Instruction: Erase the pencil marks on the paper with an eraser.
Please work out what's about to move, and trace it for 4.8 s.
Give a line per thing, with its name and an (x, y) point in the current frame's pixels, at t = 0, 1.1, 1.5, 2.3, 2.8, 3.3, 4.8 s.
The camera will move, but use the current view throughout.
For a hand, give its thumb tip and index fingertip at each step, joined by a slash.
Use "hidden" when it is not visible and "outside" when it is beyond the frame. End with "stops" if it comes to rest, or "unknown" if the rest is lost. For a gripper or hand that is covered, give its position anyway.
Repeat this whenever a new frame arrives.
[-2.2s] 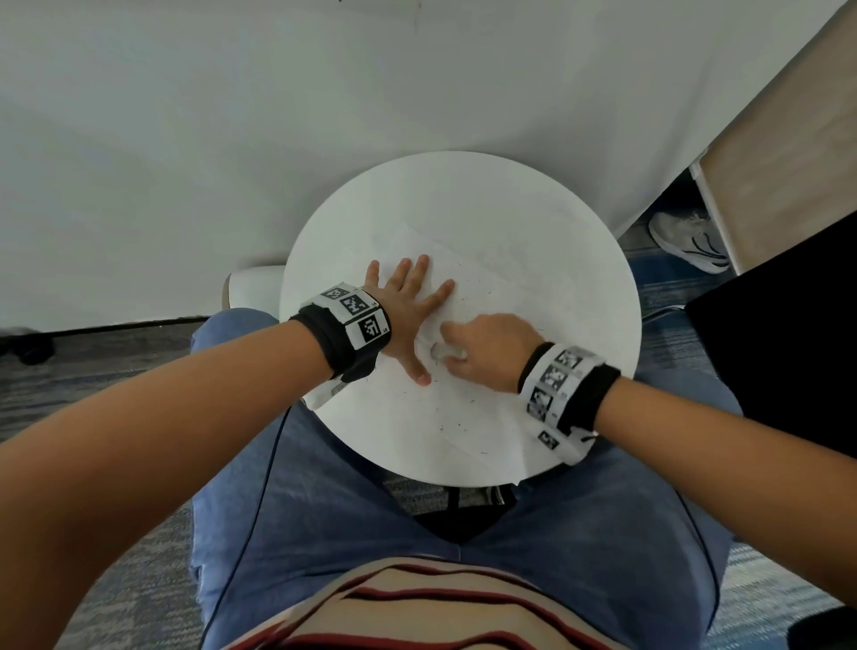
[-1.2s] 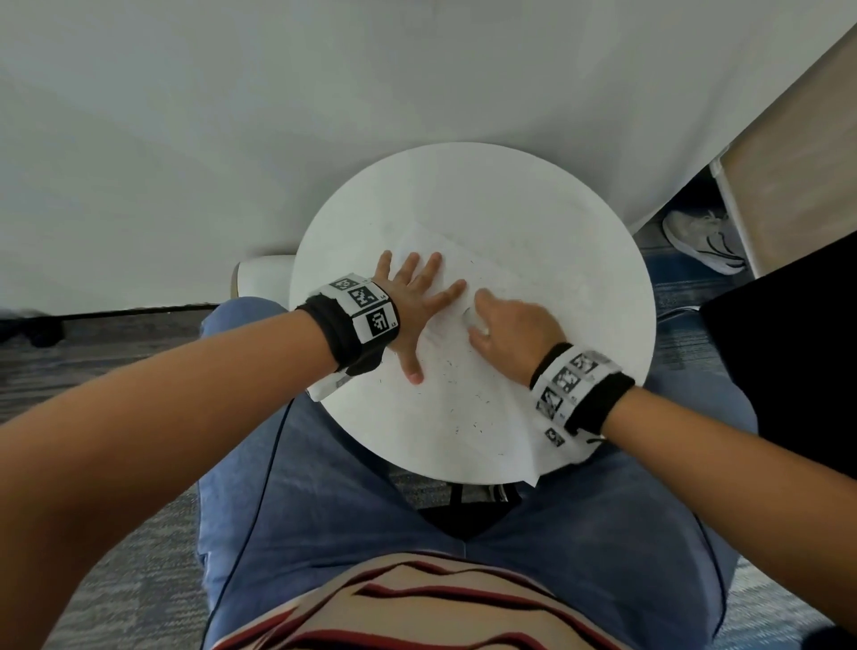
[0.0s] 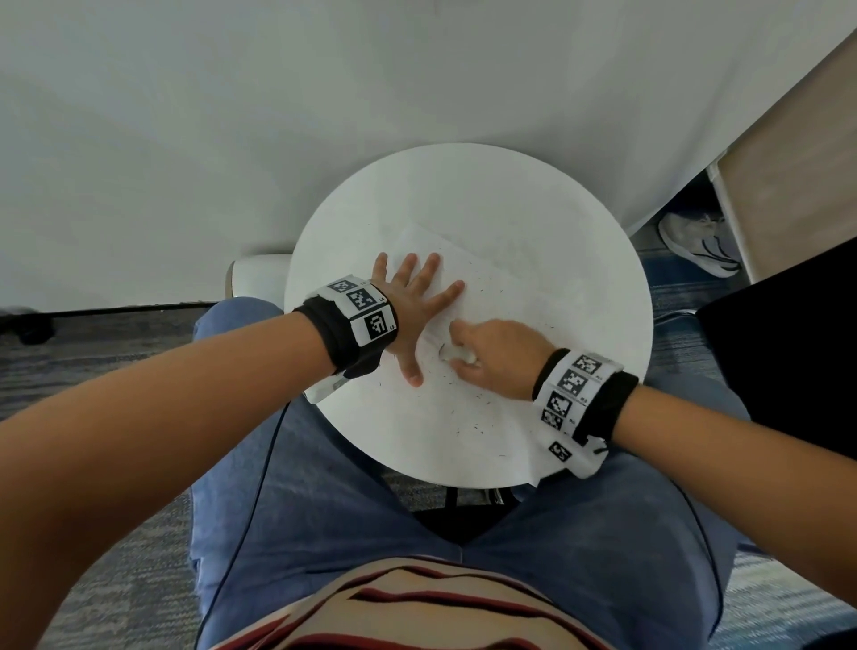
small white eraser: (455, 354) (455, 343) (458, 344) (484, 297) (467, 325) (461, 351) (461, 319)
right hand: (453, 354)/(460, 338) (453, 345)/(456, 326) (449, 342)/(455, 327) (476, 302)/(484, 298) (467, 315)/(478, 316) (454, 343)/(469, 342) (453, 315)/(459, 313)

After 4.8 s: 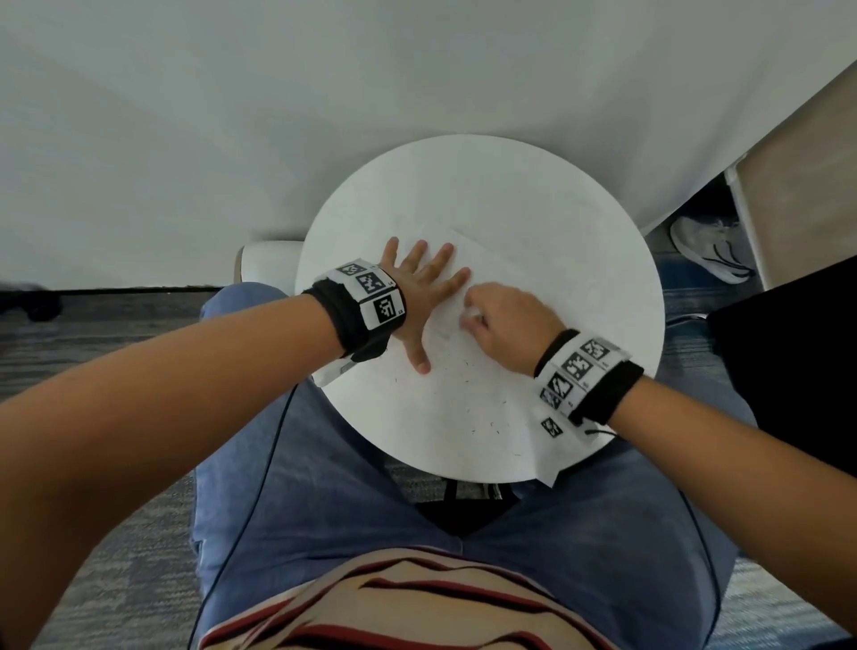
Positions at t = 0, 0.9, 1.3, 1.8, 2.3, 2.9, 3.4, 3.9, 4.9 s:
small white eraser: (471, 314) (481, 308) (487, 288) (454, 335) (479, 297) (479, 301) (489, 286) (455, 324) (447, 328)
left hand: (423, 373)/(462, 265) (426, 373)/(463, 265) (426, 373)/(464, 264) (428, 374)/(463, 265) (428, 373)/(464, 265) (426, 364)/(464, 261) (427, 359)/(464, 252) stops
right hand: (464, 310)/(470, 307) (470, 308)/(483, 307) (480, 287)/(496, 287) (458, 326)/(465, 324) (472, 295)/(488, 295) (474, 294)/(484, 285) (481, 284)/(497, 278) (449, 321)/(460, 316) (448, 323)/(450, 312)

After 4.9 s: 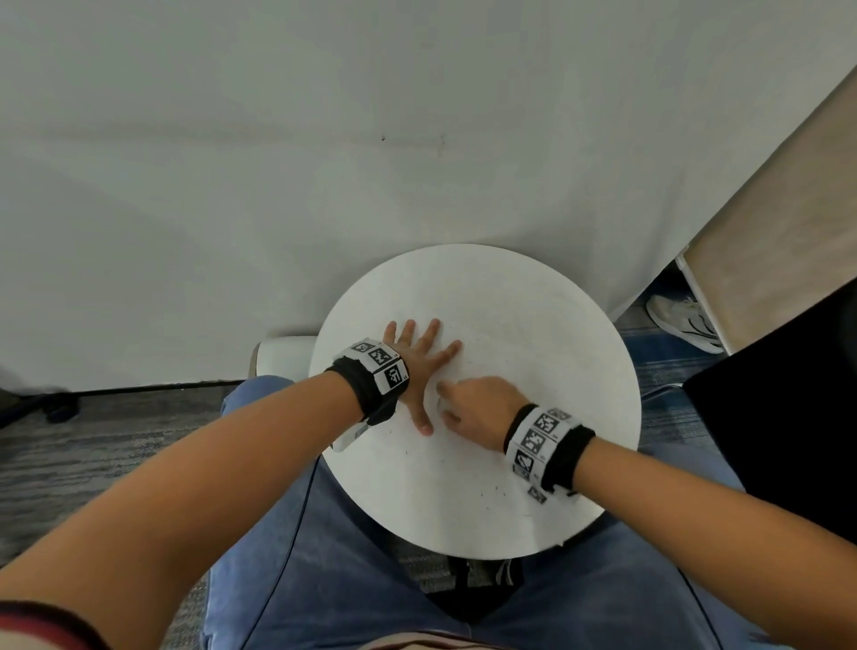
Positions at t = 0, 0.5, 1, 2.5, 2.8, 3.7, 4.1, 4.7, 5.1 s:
small white eraser: (446, 407) (450, 389) (456, 382) (473, 366) (456, 406) (452, 393) (459, 376) (439, 408) (437, 402)
right hand: (446, 403)/(447, 393) (446, 388)/(451, 376) (449, 382)/(454, 377) (465, 366)/(473, 369) (448, 402)/(456, 400) (446, 391)/(458, 389) (450, 376)/(465, 372) (438, 405)/(442, 392) (435, 401)/(440, 389)

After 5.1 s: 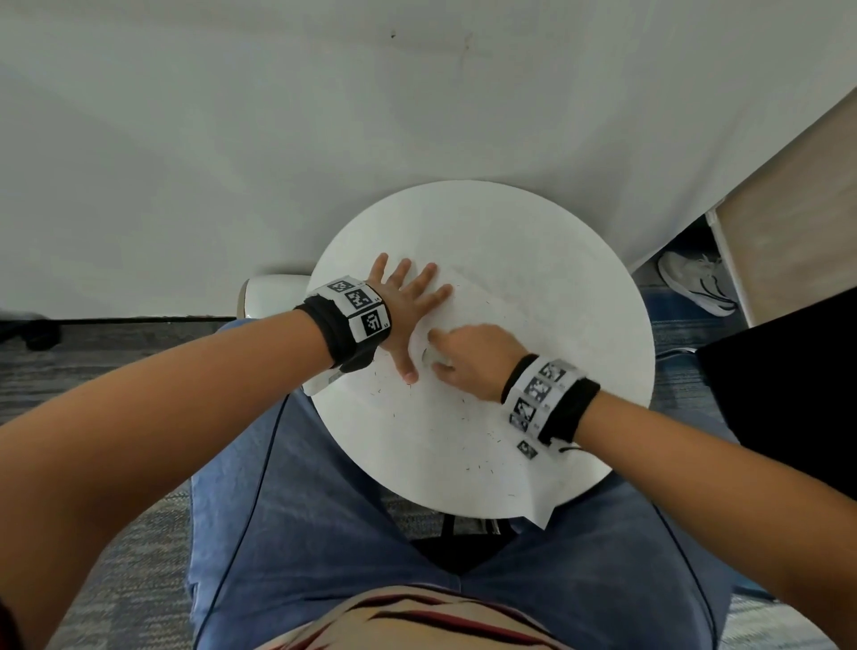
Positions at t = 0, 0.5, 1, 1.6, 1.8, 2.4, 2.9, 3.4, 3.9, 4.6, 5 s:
small white eraser: (435, 357) (466, 314) (444, 332) (457, 321) (426, 373) (423, 368) (443, 334) (462, 343) (425, 397) (433, 394) (447, 341)
left hand: (413, 383)/(444, 283) (409, 391)/(439, 289) (410, 393)/(440, 289) (411, 392)/(441, 288) (410, 393)/(441, 288) (413, 394)/(443, 288) (416, 396)/(444, 291) (409, 404)/(444, 298) (397, 401)/(441, 296) (403, 400)/(442, 294) (394, 387)/(426, 285)
right hand: (434, 356)/(440, 342) (459, 313)/(465, 300) (443, 328)/(448, 326) (453, 321)/(460, 318) (428, 369)/(430, 364) (432, 367)/(436, 362) (443, 332)/(451, 331) (452, 345)/(464, 331) (428, 397)/(430, 375) (433, 393)/(435, 372) (434, 348)/(446, 336)

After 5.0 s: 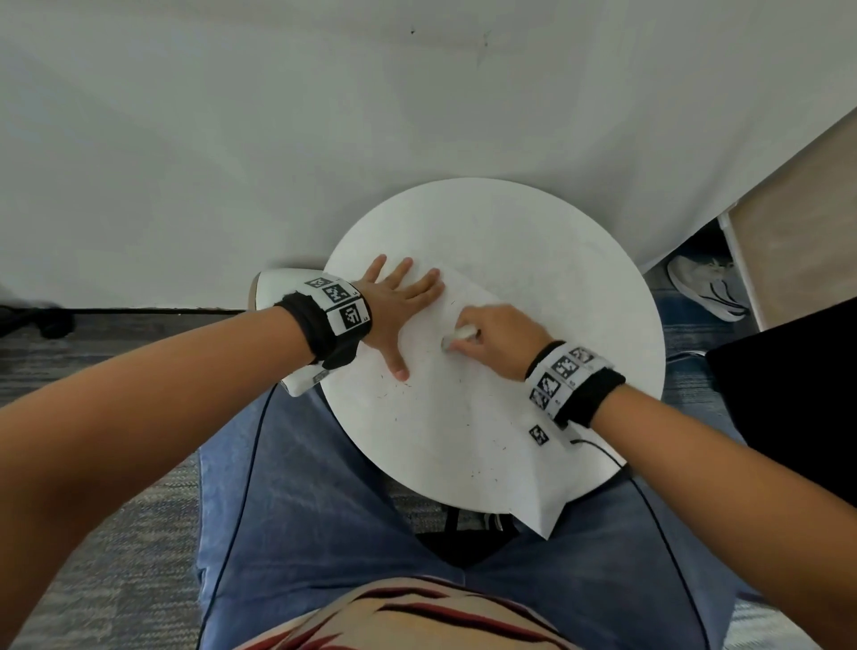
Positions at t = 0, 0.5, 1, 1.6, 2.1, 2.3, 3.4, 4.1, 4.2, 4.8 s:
small white eraser: (458, 336) (464, 311) (433, 345) (420, 342) (453, 317) (449, 310) (433, 351) (449, 343) (443, 365) (479, 335)
white sheet of paper: (471, 381) (473, 380) (472, 379) (475, 377) (476, 377) (475, 378) (478, 377) (480, 377) (480, 377) (490, 370)
left hand: (404, 381)/(437, 281) (407, 382)/(437, 280) (408, 383)/(438, 280) (411, 384)/(437, 279) (410, 383)/(438, 280) (410, 384)/(439, 280) (412, 385)/(439, 279) (412, 385)/(440, 279) (413, 385)/(440, 280) (433, 379)/(435, 278)
right hand: (445, 343)/(457, 332) (464, 306)/(474, 309) (432, 340)/(442, 340) (423, 336)/(429, 333) (444, 323)/(446, 307) (445, 308)/(448, 304) (436, 343)/(439, 341) (460, 340)/(458, 337) (445, 360)/(443, 357) (477, 337)/(478, 327)

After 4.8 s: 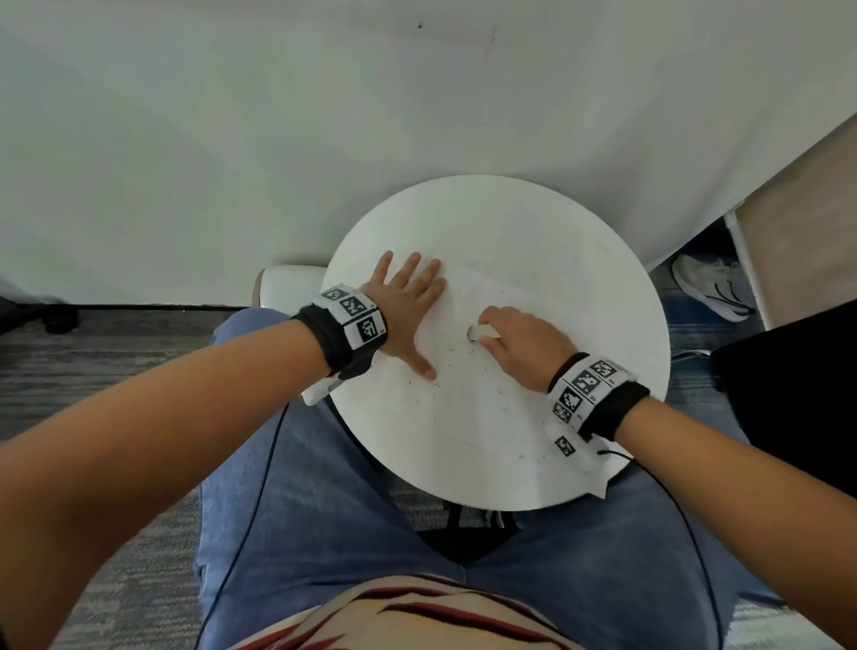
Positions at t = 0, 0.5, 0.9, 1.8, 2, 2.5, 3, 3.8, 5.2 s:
small white eraser: (482, 332) (495, 301) (468, 296) (489, 345) (455, 369) (445, 424) (468, 421) (447, 413) (455, 303)
left hand: (435, 376)/(438, 275) (442, 374)/(444, 274) (442, 375)/(446, 275) (445, 368)/(441, 269) (410, 383)/(433, 283) (392, 398)/(434, 299) (391, 398)/(434, 299) (394, 400)/(433, 298) (405, 382)/(420, 278)
right hand: (480, 334)/(481, 324) (488, 303)/(494, 296) (469, 295)/(475, 293) (487, 344)/(500, 335) (450, 370)/(455, 352) (432, 422)/(438, 419) (452, 417)/(453, 418) (439, 417)/(442, 414) (441, 307)/(455, 299)

